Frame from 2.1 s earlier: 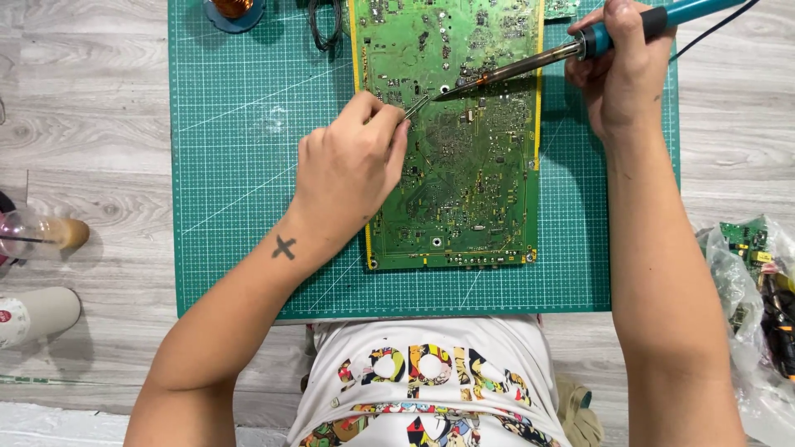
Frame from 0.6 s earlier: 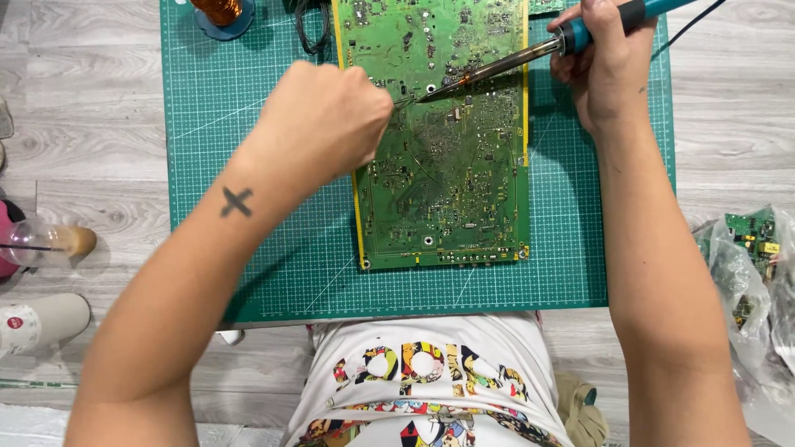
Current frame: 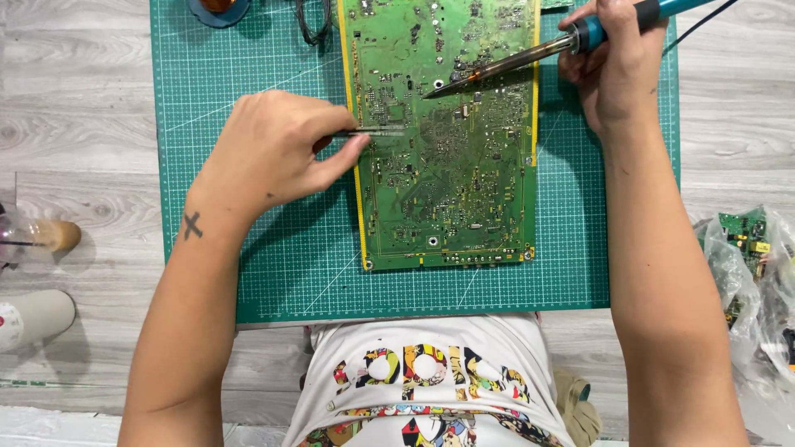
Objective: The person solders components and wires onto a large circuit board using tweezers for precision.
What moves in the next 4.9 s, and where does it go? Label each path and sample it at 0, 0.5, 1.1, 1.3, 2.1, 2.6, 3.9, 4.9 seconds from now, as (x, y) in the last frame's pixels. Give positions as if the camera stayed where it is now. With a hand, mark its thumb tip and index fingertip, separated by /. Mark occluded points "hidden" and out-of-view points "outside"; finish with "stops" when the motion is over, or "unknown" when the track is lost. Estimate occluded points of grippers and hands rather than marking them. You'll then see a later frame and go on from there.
metal tweezers: (363, 132) (353, 154) (352, 157) (356, 158) (369, 146) (373, 141) (403, 146) (404, 150)
left hand: (362, 138)/(346, 132) (354, 161)/(333, 153) (350, 160)/(320, 163) (355, 162)/(328, 165) (371, 152)/(334, 158) (375, 148)/(340, 154) (392, 152)/(387, 138) (393, 166)/(409, 141)
right hand: (615, 4)/(586, 24) outside/(588, 32) outside/(591, 24) outside/(586, 27) (608, 1)/(578, 33) (604, 3)/(570, 35) outside/(561, 34) outside/(562, 30)

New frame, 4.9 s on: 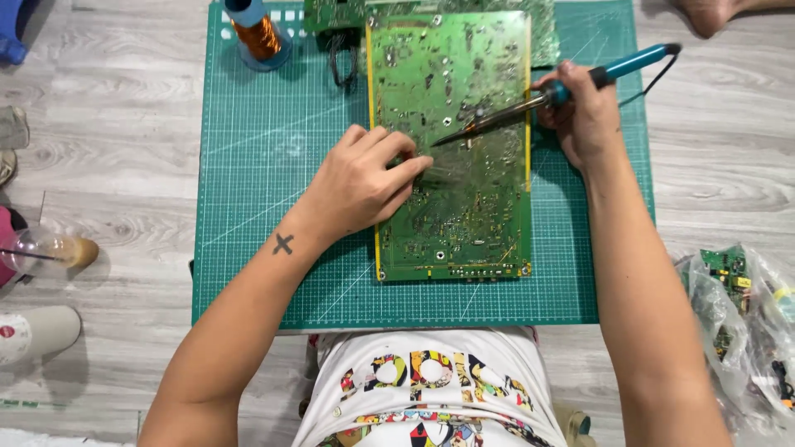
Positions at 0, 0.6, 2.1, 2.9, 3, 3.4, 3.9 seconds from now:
teal-handled soldering iron: (550, 96) (541, 95) (600, 129) (594, 150) (593, 151) (595, 156) (593, 167)
metal tweezers: (420, 171) (425, 182) (431, 194) (429, 187) stops
left hand: (409, 185)/(425, 163) (415, 192)/(428, 177) (418, 202)/(425, 187) stops
right hand: (565, 67)/(545, 88) (560, 62)/(533, 84) (628, 84)/(619, 98) (619, 115)/(610, 126) (618, 117)/(611, 126) (622, 119)/(620, 123) (621, 133)/(625, 133)

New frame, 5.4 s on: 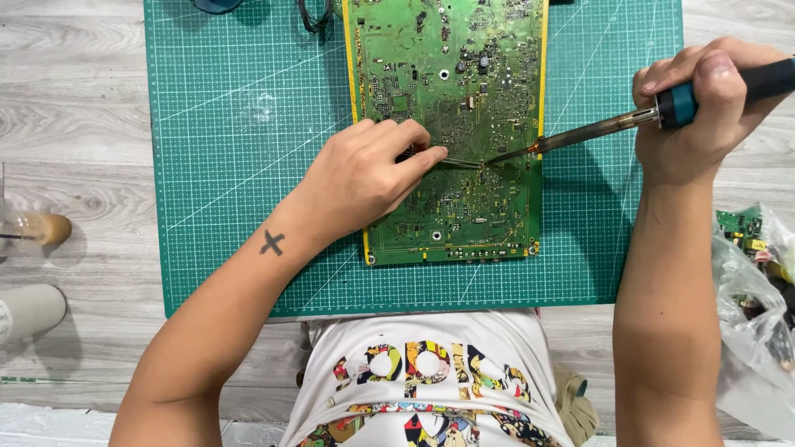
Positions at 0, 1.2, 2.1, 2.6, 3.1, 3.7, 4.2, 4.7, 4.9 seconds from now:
teal-handled soldering iron: (662, 112) (685, 95) (692, 84) (689, 79) (696, 75) (702, 73) (700, 74) (687, 78) (682, 73)
metal tweezers: (443, 160) (434, 130) (458, 119) (458, 117) (458, 117) (458, 116) (456, 116) (418, 82) (370, 50)
left hand: (423, 170)/(439, 156) (417, 145)/(427, 123) (441, 128)/(449, 110) (440, 129)/(448, 111) (440, 128)/(447, 112) (442, 128)/(447, 113) (443, 129)/(447, 113) (409, 98)/(413, 83) (365, 62)/(361, 50)
right hand: (715, 64)/(702, 69) (750, 48)/(733, 55) (761, 41)/(751, 52) (754, 35)/(749, 44) (758, 33)/(754, 43) (769, 30)/(758, 40) (761, 30)/(754, 37) (748, 34)/(755, 40) (743, 29)/(741, 34)

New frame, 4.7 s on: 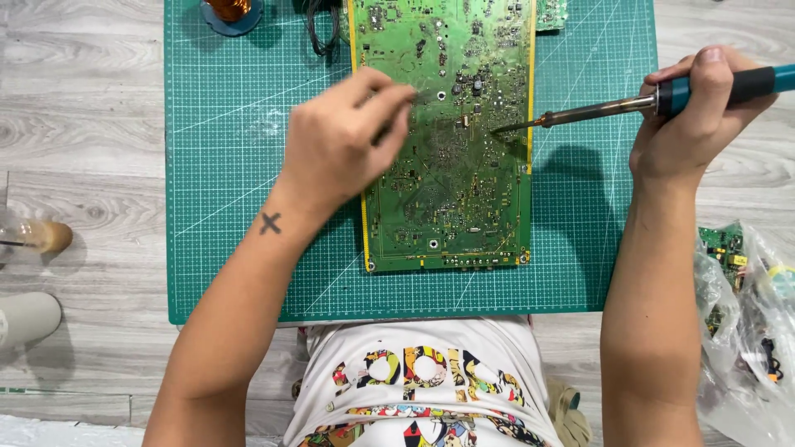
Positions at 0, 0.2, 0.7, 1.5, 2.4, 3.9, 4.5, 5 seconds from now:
teal-handled soldering iron: (660, 99) (654, 95) (648, 95) stops
metal tweezers: (414, 97) (371, 69) (368, 78) (380, 122) (392, 166) (313, 114) (347, 143) (343, 163)
left hand: (406, 112)/(409, 98) (366, 80)/(363, 69) (357, 84)/(358, 71) (363, 122)/(373, 110) (397, 155)/(395, 139) (303, 96)/(306, 82) (337, 136)/(328, 134) (335, 164)/(325, 151)
right hand: (710, 61)/(716, 66) (704, 56)/(704, 61) (695, 59)/(702, 59) (692, 58)/(694, 56) (686, 63)/(693, 61) (692, 58)/(673, 75) (688, 61)/(673, 73) (691, 59)/(676, 68)

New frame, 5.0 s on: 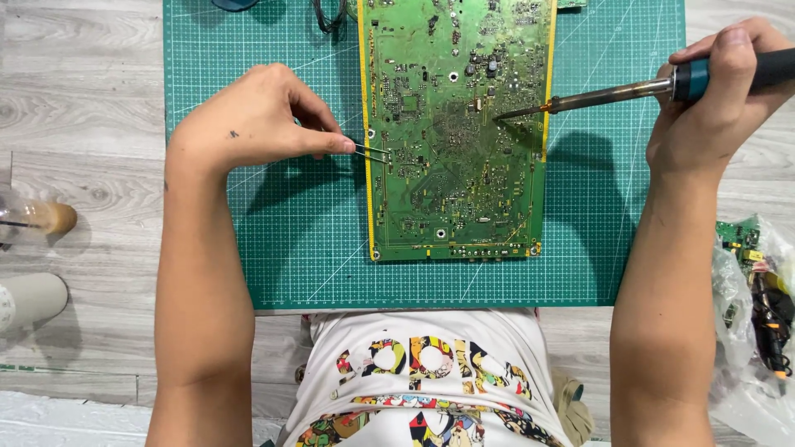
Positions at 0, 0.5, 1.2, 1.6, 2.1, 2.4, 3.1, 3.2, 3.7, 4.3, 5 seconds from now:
teal-handled soldering iron: (677, 82) (587, 111) (557, 113) (557, 113) (556, 114) (556, 115) (595, 109) (593, 110) (595, 109) (583, 110) (583, 111)
metal tweezers: (354, 149) (352, 149) (363, 146) (362, 146) (366, 144) (367, 145) (384, 149) stops
left hand: (346, 150)/(335, 136) (342, 151)/(338, 137) (355, 148)/(342, 137) (355, 145)/(344, 137) (356, 146)/(346, 133) (357, 145)/(348, 135) (378, 151)/(364, 138) (382, 152)/(368, 140) (379, 148)/(368, 137) (376, 152)/(363, 140) (375, 150)/(361, 140)
right hand: (731, 45)/(713, 55) (620, 85)/(589, 98) (577, 89)/(559, 99) (577, 87)/(557, 99) (578, 90)/(557, 100) (575, 91)/(555, 101) (630, 69)/(605, 92) (631, 68)/(606, 91) (629, 69)/(605, 94) (617, 69)/(598, 90) (618, 73)/(611, 81)

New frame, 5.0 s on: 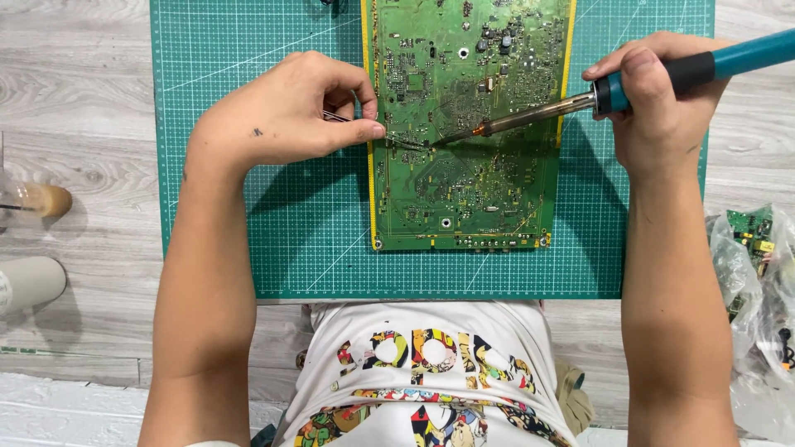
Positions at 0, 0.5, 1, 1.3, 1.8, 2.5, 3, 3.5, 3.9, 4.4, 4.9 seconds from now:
teal-handled soldering iron: (598, 97) (590, 99) (590, 111) (590, 110) (594, 106) (597, 95) (601, 88) (602, 84) (603, 79) (597, 76) (580, 79)
left hand: (377, 136)/(362, 125) (377, 138)/(362, 125) (380, 134)/(362, 119) (379, 134)/(362, 118) (378, 130)/(363, 128) (379, 125)/(359, 133) (387, 122)/(365, 131) (387, 123)/(363, 134) (390, 125)/(358, 143) (394, 128)/(360, 145) (393, 128)/(374, 135)
right hand: (638, 56)/(629, 64) (626, 62)/(620, 69) (626, 79)/(631, 74) (626, 78)/(629, 70) (629, 78)/(636, 71) (635, 55)/(622, 65) (640, 57)/(636, 54) (641, 48)/(629, 63) (641, 33)/(596, 80) (631, 37)/(598, 70) (606, 38)/(587, 54)

